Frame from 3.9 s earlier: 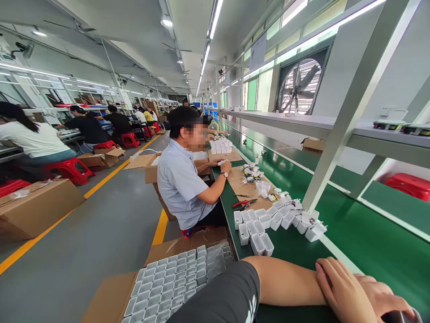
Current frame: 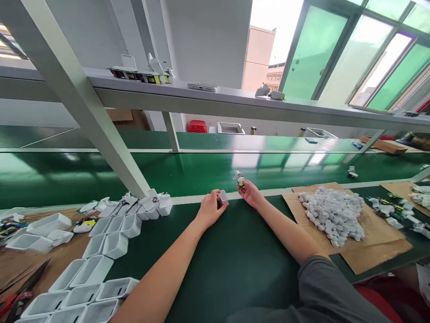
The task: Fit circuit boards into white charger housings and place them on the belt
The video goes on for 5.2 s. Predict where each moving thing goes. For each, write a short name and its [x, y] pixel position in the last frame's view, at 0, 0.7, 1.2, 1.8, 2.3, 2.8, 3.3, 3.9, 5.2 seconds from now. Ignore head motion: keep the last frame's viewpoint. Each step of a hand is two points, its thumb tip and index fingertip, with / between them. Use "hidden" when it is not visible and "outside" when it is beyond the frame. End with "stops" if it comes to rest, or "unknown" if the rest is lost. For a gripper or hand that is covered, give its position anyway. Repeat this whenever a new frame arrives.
right hand: [243, 180]/[244, 181] [240, 186]/[238, 185] [241, 185]/[240, 188] [243, 186]/[237, 186] [238, 195]/[233, 186] [232, 205]/[231, 194] stops

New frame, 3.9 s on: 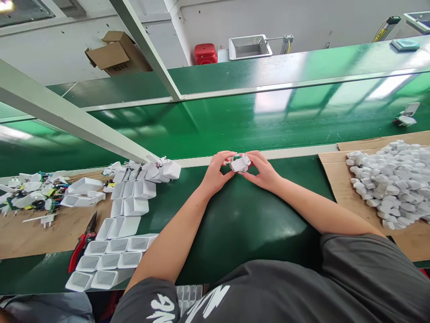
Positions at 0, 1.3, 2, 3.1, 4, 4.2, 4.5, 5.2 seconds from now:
left hand: [236, 171]/[235, 155] [237, 171]/[236, 157] [238, 172]/[236, 157] [237, 173]/[235, 160] [240, 171]/[231, 164] stops
right hand: [242, 173]/[239, 158] [242, 175]/[238, 158] [243, 175]/[238, 158] [249, 167]/[245, 158] [246, 168]/[237, 158] [246, 169]/[237, 157] [246, 169]/[239, 154] [245, 173]/[239, 165]

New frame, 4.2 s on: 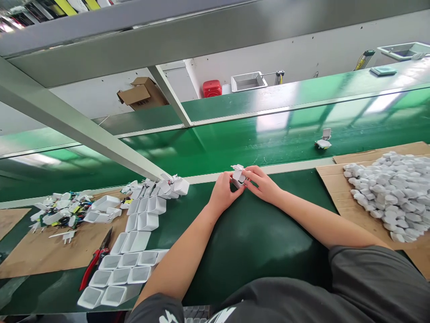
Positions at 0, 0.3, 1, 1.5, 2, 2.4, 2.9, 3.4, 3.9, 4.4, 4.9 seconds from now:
right hand: [248, 183]/[239, 172] [248, 182]/[241, 169] [247, 187]/[241, 179] [247, 188]/[242, 185] [246, 189]/[240, 184] [247, 188]/[242, 182] [246, 188]/[243, 181] [245, 188]/[243, 182] [244, 189]/[241, 178] stops

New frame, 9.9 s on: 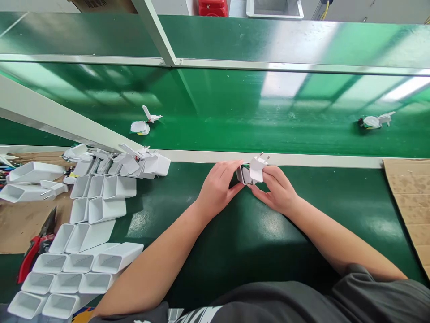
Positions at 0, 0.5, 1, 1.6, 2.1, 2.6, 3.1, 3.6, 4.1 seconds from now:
white charger housing: [243, 175] [243, 175] [242, 178] [233, 166] [234, 162] [234, 160] [278, 162] [274, 188] [270, 187]
circuit board with white plug cap: [253, 170] [254, 171] [246, 166] [233, 155] [236, 152] [237, 151] [284, 151] [270, 177] [268, 173]
left hand: [243, 182]/[246, 163] [244, 182]/[245, 164] [247, 184]/[243, 168] [243, 179]/[231, 165] unknown
right hand: [254, 185]/[250, 175] [254, 185]/[251, 175] [251, 183]/[244, 175] [238, 181]/[236, 169] [239, 175]/[235, 163] [242, 172]/[237, 160] [278, 179]/[274, 170] [278, 191]/[271, 184] [275, 195]/[268, 187]

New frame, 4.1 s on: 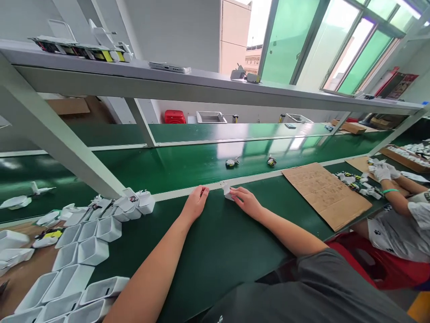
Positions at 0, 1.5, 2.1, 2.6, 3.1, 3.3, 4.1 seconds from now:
white charger housing: [228, 194] [229, 191] [240, 187] [236, 190] [231, 195] [224, 202] [221, 206]
circuit board with white plug cap: [225, 186] [227, 180] [237, 176] [238, 177] [233, 183] [217, 199] [214, 203]
left hand: [208, 189]/[208, 193] [209, 190]/[210, 194] [212, 191]/[211, 194] [212, 192]/[211, 194] [212, 193]/[211, 195] [212, 194]/[211, 195] [211, 192]/[210, 203]
right hand: [233, 198]/[228, 194] [235, 191]/[233, 185] [246, 185]/[243, 182] [244, 189]/[242, 186] [237, 198]/[234, 192] [230, 208]/[224, 203] [229, 211]/[222, 209]

